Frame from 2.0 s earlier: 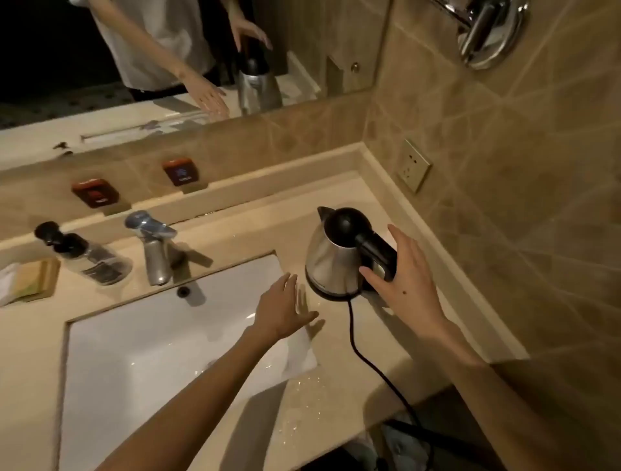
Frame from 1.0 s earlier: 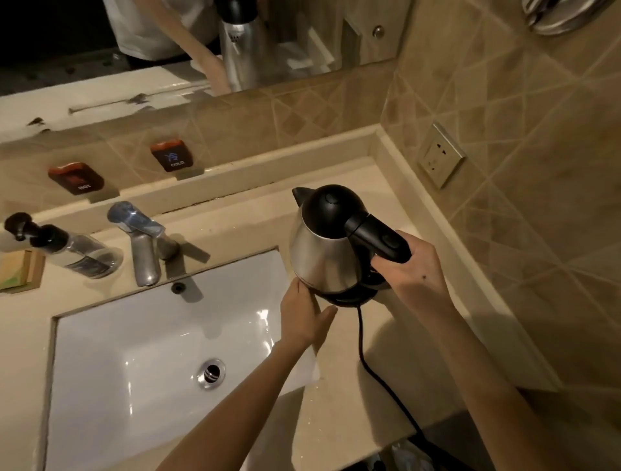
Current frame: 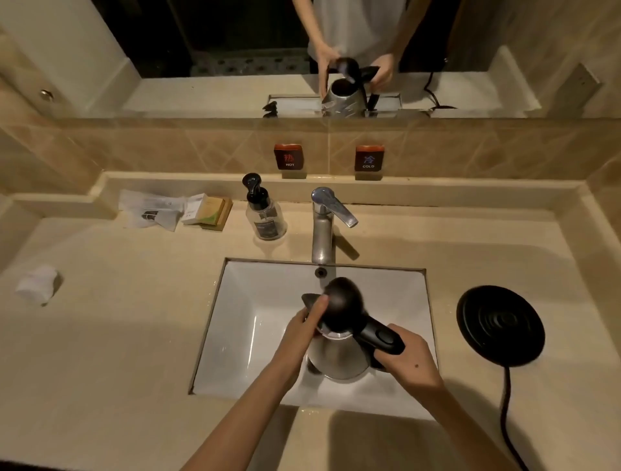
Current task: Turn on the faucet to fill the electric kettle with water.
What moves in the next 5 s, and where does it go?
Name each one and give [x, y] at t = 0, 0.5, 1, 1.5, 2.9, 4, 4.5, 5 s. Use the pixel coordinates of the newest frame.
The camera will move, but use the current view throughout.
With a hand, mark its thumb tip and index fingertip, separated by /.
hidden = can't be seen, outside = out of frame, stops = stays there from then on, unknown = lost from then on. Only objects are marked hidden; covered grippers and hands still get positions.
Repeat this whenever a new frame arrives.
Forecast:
steel electric kettle with black lid and handle: [342, 335] [329, 312] [324, 304] [324, 311] stops
left hand: [332, 299]/[339, 305] [341, 227]/[347, 194] [342, 212]/[343, 207] [343, 215]/[348, 205] [322, 213]/[350, 202] [319, 217]/[351, 207] stops
right hand: [374, 352]/[377, 351] [364, 325]/[362, 322] [359, 312]/[356, 307] [359, 312]/[354, 307] [355, 307]/[349, 301] stops

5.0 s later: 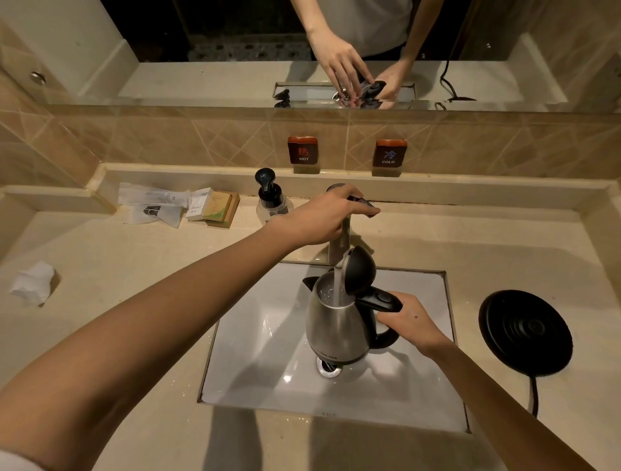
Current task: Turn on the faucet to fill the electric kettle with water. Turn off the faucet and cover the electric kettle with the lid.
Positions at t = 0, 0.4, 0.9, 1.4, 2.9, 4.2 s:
steel electric kettle with black lid and handle: [341, 317] [340, 318] [341, 318] [341, 320] [370, 347] [550, 328]
left hand: [340, 220]/[375, 205] [341, 220]/[374, 205] [341, 220]/[375, 205] [341, 221]/[375, 205] [358, 316]/[318, 316] [590, 287]/[568, 290]
right hand: [374, 315]/[370, 308] [373, 316]/[369, 310] [372, 316]/[367, 310] [371, 316]/[366, 310] [407, 362]/[405, 361] [586, 367]/[610, 360]

